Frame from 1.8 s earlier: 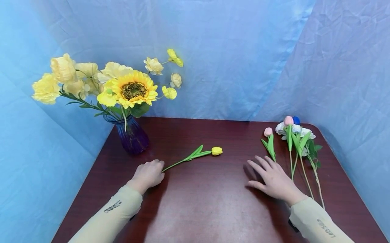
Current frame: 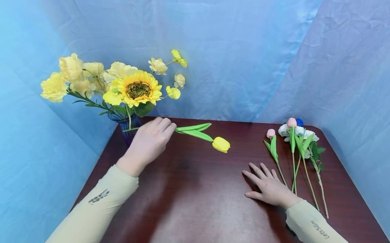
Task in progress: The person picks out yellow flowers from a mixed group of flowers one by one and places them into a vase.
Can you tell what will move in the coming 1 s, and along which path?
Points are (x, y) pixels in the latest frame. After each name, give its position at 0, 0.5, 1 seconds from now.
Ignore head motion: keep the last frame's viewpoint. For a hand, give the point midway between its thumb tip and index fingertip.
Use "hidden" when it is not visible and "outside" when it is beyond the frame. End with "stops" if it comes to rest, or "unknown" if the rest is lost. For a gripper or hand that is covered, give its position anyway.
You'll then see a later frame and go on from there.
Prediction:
yellow tulip with green leaves: (190, 131) (181, 119) (154, 105)
left hand: (171, 127) (163, 114) (144, 108)

